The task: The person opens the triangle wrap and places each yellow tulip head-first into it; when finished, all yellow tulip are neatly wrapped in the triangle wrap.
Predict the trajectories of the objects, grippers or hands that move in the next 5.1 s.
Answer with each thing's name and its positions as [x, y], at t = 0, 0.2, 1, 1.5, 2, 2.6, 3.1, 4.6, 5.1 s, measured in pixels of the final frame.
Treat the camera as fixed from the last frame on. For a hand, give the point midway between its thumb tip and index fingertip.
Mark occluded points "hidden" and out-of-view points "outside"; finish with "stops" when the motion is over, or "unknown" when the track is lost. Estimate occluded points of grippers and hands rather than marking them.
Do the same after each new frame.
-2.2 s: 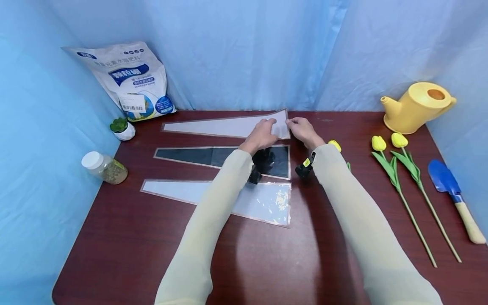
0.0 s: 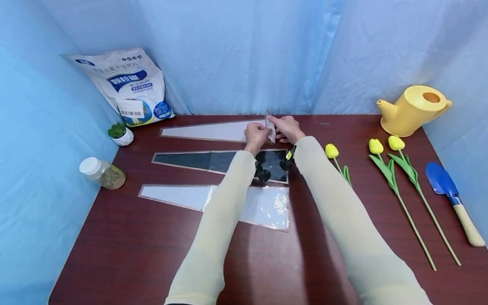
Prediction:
right hand: [276, 124] [276, 123] [284, 126] [286, 128] [285, 126] [303, 112] [331, 116] [394, 178] [427, 186]

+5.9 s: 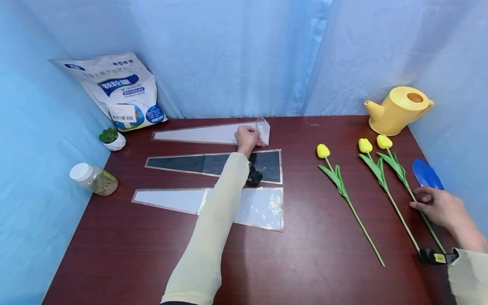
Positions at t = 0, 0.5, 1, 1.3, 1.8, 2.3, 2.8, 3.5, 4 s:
yellow tulip with green stem: [409, 189] [409, 189] [411, 187] [409, 186] [400, 185] [387, 185] [377, 182] [368, 180] [369, 178]
right hand: [416, 196] [419, 198] [418, 197] [413, 195] [399, 195] [387, 194] [375, 191] [366, 185] [365, 179]

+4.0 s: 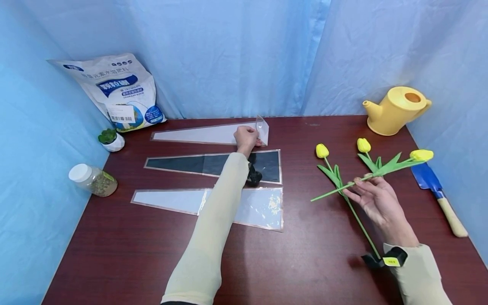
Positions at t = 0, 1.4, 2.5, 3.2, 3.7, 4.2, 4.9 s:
yellow tulip with green stem: [368, 178] [363, 144] [344, 124] [329, 118] [321, 117] [322, 115] [314, 116]
left hand: [263, 133] [263, 132] [263, 132] [263, 132] [263, 132] [265, 129] [272, 123]
right hand: [364, 179] [353, 145] [330, 124] [317, 118] [312, 116] [312, 116] [307, 117]

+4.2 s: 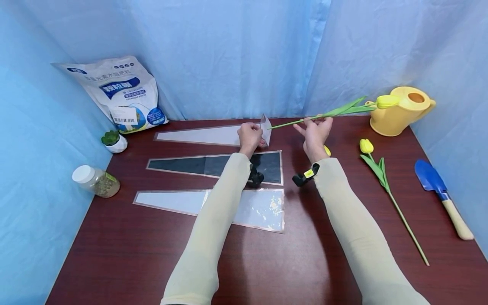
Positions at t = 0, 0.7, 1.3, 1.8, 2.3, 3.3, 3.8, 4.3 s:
yellow tulip with green stem: [323, 116] [316, 117] [309, 118] [298, 120] [292, 122] [283, 124] [278, 126] [278, 127]
left hand: [266, 130] [273, 124] [274, 124] [274, 123] [275, 123] [276, 123] stops
right hand: [314, 117] [309, 117] [313, 114] [309, 114] [311, 116] [306, 116] [303, 116] [306, 118]

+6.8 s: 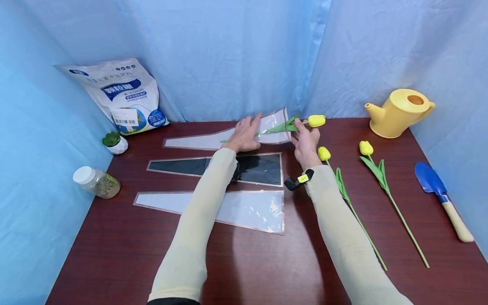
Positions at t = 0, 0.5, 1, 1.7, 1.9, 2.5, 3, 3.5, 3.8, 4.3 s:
pale lilac triangular flower wrap: [231, 138] [230, 139] [229, 139] [229, 138] [229, 138] [231, 136] [230, 136] [226, 136] [224, 137] [220, 139]
yellow tulip with green stem: [271, 131] [268, 131] [259, 132] [253, 132] [251, 132] [244, 134] [236, 134] [231, 136] [228, 137] [225, 139]
left hand: [264, 129] [263, 130] [263, 129] [263, 127] [263, 127] [264, 126] [264, 126] [260, 126] [257, 128] [253, 130]
right hand: [303, 119] [315, 117] [306, 117] [299, 118] [297, 119] [294, 122] [291, 122] [285, 128] [285, 130] [282, 135]

